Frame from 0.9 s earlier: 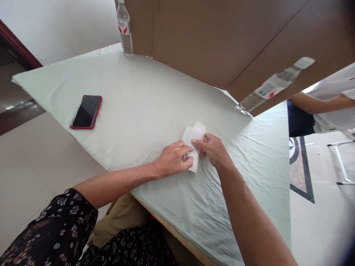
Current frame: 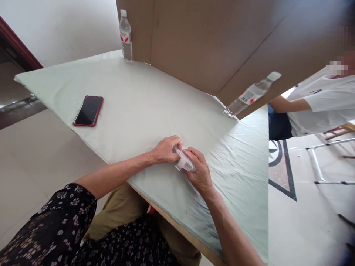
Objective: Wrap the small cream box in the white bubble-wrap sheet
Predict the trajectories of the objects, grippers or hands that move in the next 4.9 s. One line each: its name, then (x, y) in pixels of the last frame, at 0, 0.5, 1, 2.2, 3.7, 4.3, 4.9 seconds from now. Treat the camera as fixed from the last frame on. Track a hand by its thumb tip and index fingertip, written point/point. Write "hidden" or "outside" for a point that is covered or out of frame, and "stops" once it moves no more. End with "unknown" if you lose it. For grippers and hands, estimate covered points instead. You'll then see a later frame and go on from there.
small cream box: (183, 159) (183, 151) (181, 155) (180, 149) (181, 146) stops
white bubble-wrap sheet: (184, 159) (185, 149) (183, 151) (180, 149) (181, 146) stops
left hand: (179, 154)/(179, 151) (181, 154)/(188, 143) (185, 151)/(186, 146) (182, 140)/(181, 146) (175, 151)/(183, 131) stops
right hand: (185, 163)/(182, 151) (187, 146)/(185, 147) (184, 154)/(183, 147) (185, 143)/(183, 142) (186, 151)/(191, 140) (192, 132)/(189, 134) (186, 143)/(183, 144)

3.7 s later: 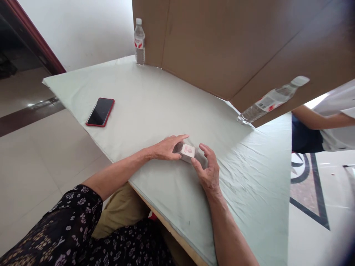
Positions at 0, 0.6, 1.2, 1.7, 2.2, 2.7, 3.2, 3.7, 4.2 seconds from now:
white bubble-wrap sheet: (187, 152) (187, 152) (186, 150) (186, 149) (189, 151) (194, 147) (192, 146) (190, 148) (193, 150)
left hand: (180, 157)/(191, 137) (181, 156)/(193, 137) (181, 156)/(192, 137) (187, 155)/(190, 137) (187, 161)/(193, 135) (189, 162)/(194, 138) (189, 152)/(190, 139) (187, 148)/(188, 137) (184, 150)/(181, 148)
right hand: (192, 158)/(198, 146) (200, 138)/(197, 140) (193, 149)/(189, 150) (194, 148)/(191, 150) (200, 137)/(197, 138) (205, 119)/(203, 122) (210, 133)/(209, 135) (193, 145)/(201, 152) (206, 147)/(206, 154)

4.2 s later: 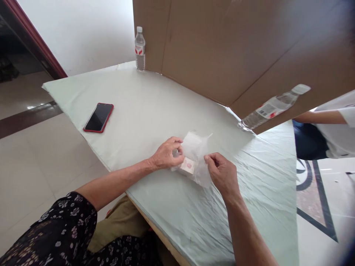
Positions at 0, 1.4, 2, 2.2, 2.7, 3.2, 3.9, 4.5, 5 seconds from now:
small cream box: (187, 166) (189, 165) (239, 187) stops
white bubble-wrap sheet: (194, 158) (191, 167) (193, 170) (188, 165) stops
smartphone in red case: (99, 117) (99, 117) (99, 117) (99, 117) (102, 116) (103, 115) (106, 118) (106, 114) (107, 114)
left hand: (184, 158)/(181, 156) (174, 177)/(176, 164) (171, 179)/(177, 160) (172, 181)/(176, 158) (109, 118)/(95, 108) (111, 118)/(99, 108) (113, 120)/(103, 107) (114, 120)/(105, 98) (114, 121)/(107, 97)
right hand: (207, 156)/(206, 163) (186, 169)/(190, 154) (214, 180)/(221, 163) (183, 176)/(187, 160) stops

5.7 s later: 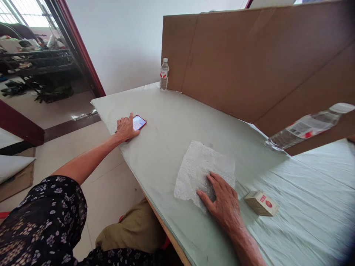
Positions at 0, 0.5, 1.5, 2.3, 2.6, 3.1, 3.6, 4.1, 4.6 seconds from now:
small cream box: (261, 204) (261, 204) (207, 177) (207, 176) (208, 179) (208, 179) (208, 179) (208, 179) (204, 181)
white bubble-wrap sheet: (204, 174) (204, 174) (204, 174) (204, 174) (204, 174) (202, 177) (208, 170) stops
left hand: (138, 130)/(131, 113) (187, 168)/(193, 157) (196, 197)/(209, 162) (196, 196)/(208, 165) (197, 179)/(207, 165) (199, 176)/(203, 172) (203, 189)/(206, 176) (206, 174)/(202, 173) (204, 177)/(202, 176)

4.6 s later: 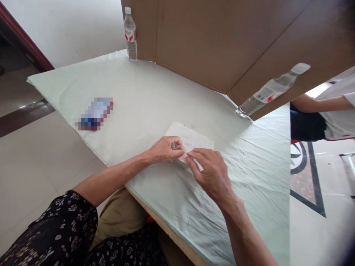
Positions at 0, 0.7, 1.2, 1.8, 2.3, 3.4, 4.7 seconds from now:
white bubble-wrap sheet: (189, 144) (186, 144) (189, 144) (200, 146) (201, 156) (193, 149) (185, 145)
left hand: (183, 153)/(181, 152) (167, 144)/(161, 135) (170, 146)/(166, 144) (183, 150)/(185, 150) (184, 156)/(186, 156) (183, 159)/(184, 159) (186, 159)/(184, 159)
right hand: (191, 157)/(187, 155) (184, 160)/(179, 155) (183, 159)/(179, 157) (185, 162)/(183, 158) (306, 139)/(301, 131) (191, 154)/(202, 142) (200, 149)/(202, 143)

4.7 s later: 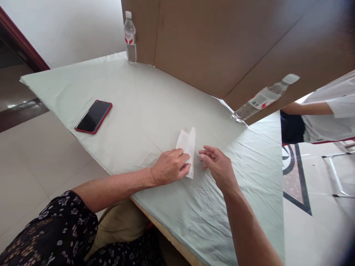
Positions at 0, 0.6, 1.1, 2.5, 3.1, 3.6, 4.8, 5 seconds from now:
white bubble-wrap sheet: (186, 150) (187, 149) (192, 152) (189, 156) (187, 153) (186, 153) (186, 156) (186, 158)
left hand: (186, 163)/(184, 163) (186, 164)/(186, 160) (185, 163)/(185, 163) (188, 150)/(188, 150) (187, 158)/(184, 136) (188, 161)/(186, 136) (186, 156)/(186, 136) (186, 156)/(188, 137)
right hand: (200, 153)/(201, 147) (185, 145)/(189, 148) (188, 148)/(187, 145) (197, 156)/(191, 147) (195, 157)/(200, 149) (184, 162)/(190, 146) (200, 145)/(199, 138) (195, 141)/(197, 133)

